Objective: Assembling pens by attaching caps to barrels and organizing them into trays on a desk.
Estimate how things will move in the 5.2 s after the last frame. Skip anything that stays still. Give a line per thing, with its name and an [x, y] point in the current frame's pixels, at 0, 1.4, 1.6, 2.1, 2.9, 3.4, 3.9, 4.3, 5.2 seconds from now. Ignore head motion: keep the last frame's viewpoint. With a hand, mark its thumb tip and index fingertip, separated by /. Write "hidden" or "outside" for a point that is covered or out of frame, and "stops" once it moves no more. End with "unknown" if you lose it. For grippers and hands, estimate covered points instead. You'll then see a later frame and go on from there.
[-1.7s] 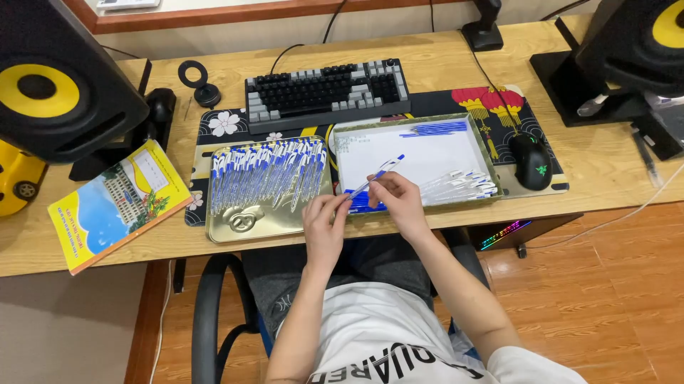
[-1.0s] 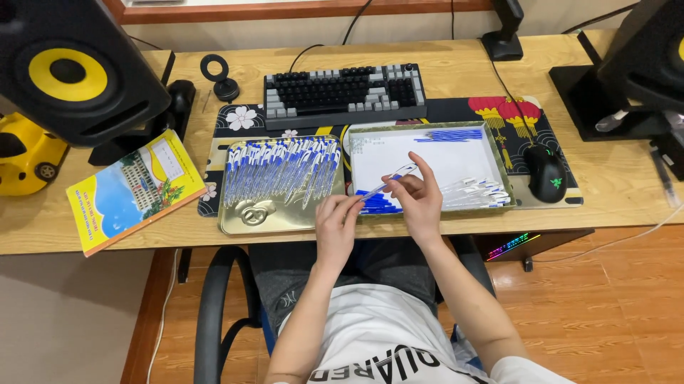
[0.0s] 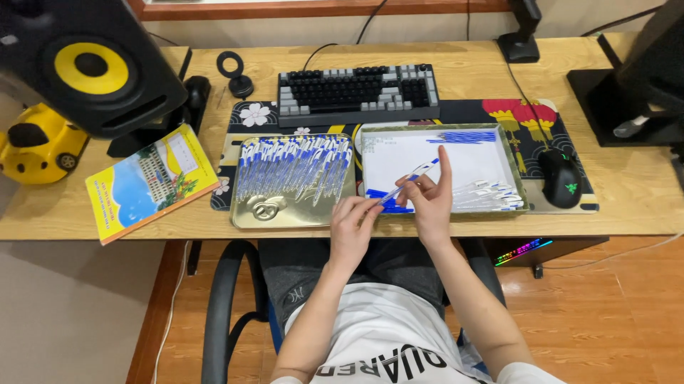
black computer mouse with green logo: [561, 179] [561, 179] [561, 179] [561, 179] [561, 179] [561, 179] [561, 179] [548, 162] [557, 166]
left hand: [380, 206]/[379, 201] [382, 210]/[382, 204] [382, 209]/[381, 203] [383, 209]/[383, 203] [266, 183]/[261, 185] [274, 180]/[265, 179] [298, 185]/[297, 185] [307, 194]/[306, 192] [310, 199]/[313, 197]
right hand: [407, 182]/[441, 149] [407, 185]/[441, 154] [410, 184]/[441, 154] [409, 184]/[430, 155] [430, 174]/[422, 164] [441, 165]/[438, 160] [462, 184]/[457, 180] [525, 160]/[537, 142] [546, 169]/[559, 151]

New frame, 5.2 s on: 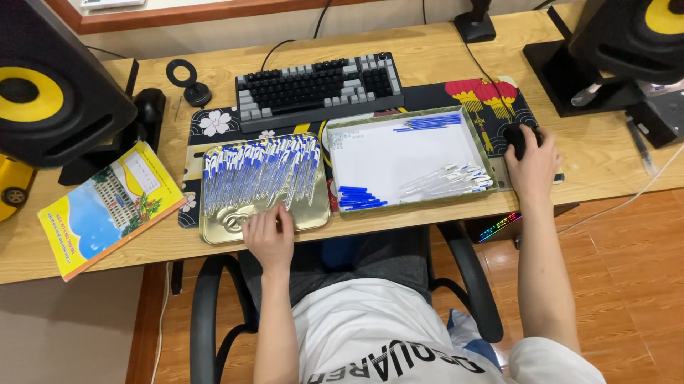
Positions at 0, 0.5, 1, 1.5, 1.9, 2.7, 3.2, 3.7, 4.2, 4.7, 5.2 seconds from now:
clear pen barrel with white clip: hidden hidden hidden hidden [390, 201] [307, 220] [311, 226] [315, 230] [315, 224] [331, 221] [334, 223]
left hand: [281, 207]/[283, 205] [281, 208]/[284, 205] [282, 207]/[284, 205] [281, 207]/[283, 208] [339, 221]/[349, 229] [310, 213]/[314, 208] [312, 216]/[314, 206] [316, 216]/[317, 208] [321, 217]/[321, 208] [345, 226]/[340, 213] [346, 228]/[340, 212]
right hand: [512, 146]/[522, 127] [513, 147]/[525, 127] [448, 167]/[443, 161] [424, 179]/[422, 175] [380, 205]/[383, 195] [380, 161]/[374, 158] [354, 155]/[349, 149] [367, 142]/[359, 138] [367, 161]/[357, 154] [350, 189]/[344, 181] [343, 203]/[338, 192]

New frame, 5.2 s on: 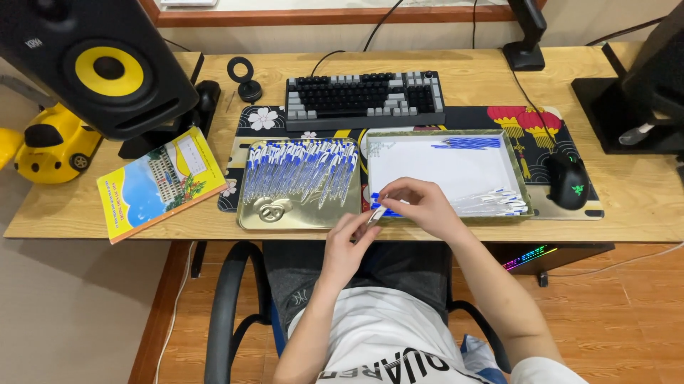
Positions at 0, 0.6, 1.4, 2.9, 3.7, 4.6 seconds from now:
clear pen barrel with white clip: [368, 223] [367, 223] [369, 217] [358, 203] [363, 206] [368, 205]
thin blue ink refill: hidden hidden hidden hidden [434, 173] [375, 200]
left hand: [379, 229]/[375, 213] [376, 229]/[373, 212] [374, 227]/[369, 213] [360, 209]/[359, 201] [365, 211]/[364, 201] [367, 213]/[365, 203]
right hand: [382, 203]/[378, 193] [383, 209]/[379, 204] [388, 205]/[382, 193] [455, 155]/[451, 142] [442, 168]/[438, 161] [401, 192]/[394, 182]

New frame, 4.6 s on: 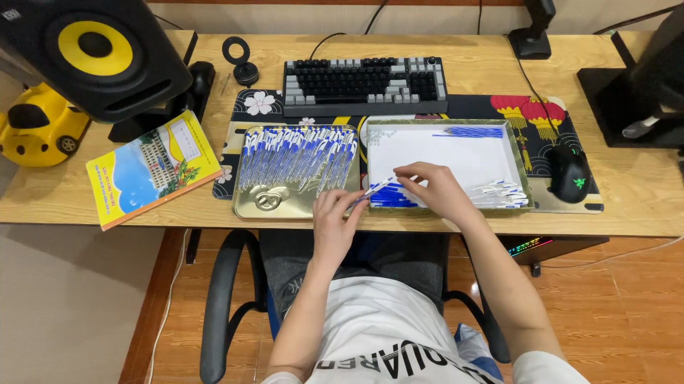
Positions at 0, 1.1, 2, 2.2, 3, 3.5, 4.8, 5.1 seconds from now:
clear pen barrel with white clip: [367, 195] [367, 196] [370, 199] [370, 199] [375, 199] [378, 197] [376, 186] [380, 186]
blue pen plunger cap: hidden [426, 168] [412, 174] [409, 175] [405, 180] [404, 180] hidden hidden
left hand: [366, 204]/[364, 193] [366, 204]/[366, 195] [368, 206]/[368, 195] [369, 206]/[368, 197] [371, 208]/[370, 198] [371, 208]/[371, 198] [373, 193]/[374, 181] [374, 194]/[376, 188]
right hand: [401, 182]/[394, 172] [423, 167]/[423, 155] [416, 172]/[415, 160] [411, 175]/[411, 164] [400, 185]/[403, 175] [399, 185]/[398, 176] [368, 262]/[384, 279] [370, 253]/[376, 267]

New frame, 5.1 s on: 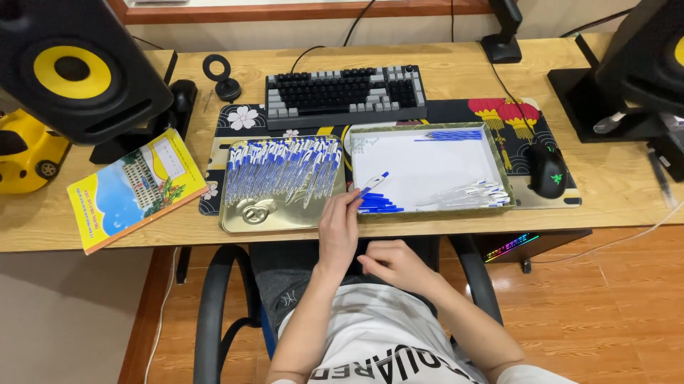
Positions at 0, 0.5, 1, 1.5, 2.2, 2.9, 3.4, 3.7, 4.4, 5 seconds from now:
clear pen barrel with white clip: [364, 191] [368, 199] [374, 187] [382, 189] [387, 191] [265, 163] hidden hidden hidden hidden
left hand: [359, 199]/[361, 193] [365, 204]/[357, 182] [370, 194]/[368, 183] [373, 198]/[363, 185] [379, 199]/[382, 187] [280, 172]/[270, 161] [315, 381]/outside [312, 381]/[323, 383] [366, 279]/[370, 276] [363, 227]/[363, 215]
right hand: [359, 258]/[366, 272] [401, 210]/[398, 180] [361, 263]/[358, 266] [401, 212]/[414, 172] [385, 243]/[376, 238] [397, 225]/[384, 222] [525, 364]/[515, 357] [530, 374]/[525, 366] [510, 151]/[492, 164] [451, 146]/[447, 141]

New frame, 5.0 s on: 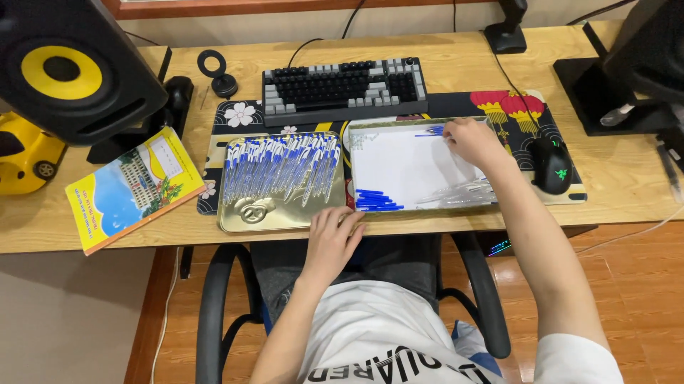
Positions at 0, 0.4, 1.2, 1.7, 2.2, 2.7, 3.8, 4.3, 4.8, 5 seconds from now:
clear pen barrel with white clip: hidden hidden hidden [353, 218] [311, 223] [319, 214] [373, 203] [371, 204] [362, 203] [364, 203]
left hand: [362, 226]/[361, 214] [350, 223]/[353, 215] [345, 222]/[349, 217] [335, 204]/[362, 206] [306, 210]/[315, 209] [329, 213]/[327, 208] [379, 207]/[377, 194] [377, 206]/[375, 194] [373, 205]/[367, 193] [374, 205]/[368, 193]
right hand: [452, 141]/[448, 136] [436, 195]/[431, 191] [455, 183]/[450, 180] [361, 230]/[352, 222] [380, 149]/[372, 142] [384, 141]/[378, 134] [399, 195]/[401, 188] [393, 196]/[390, 188] [455, 139]/[453, 131] [456, 137]/[455, 132]

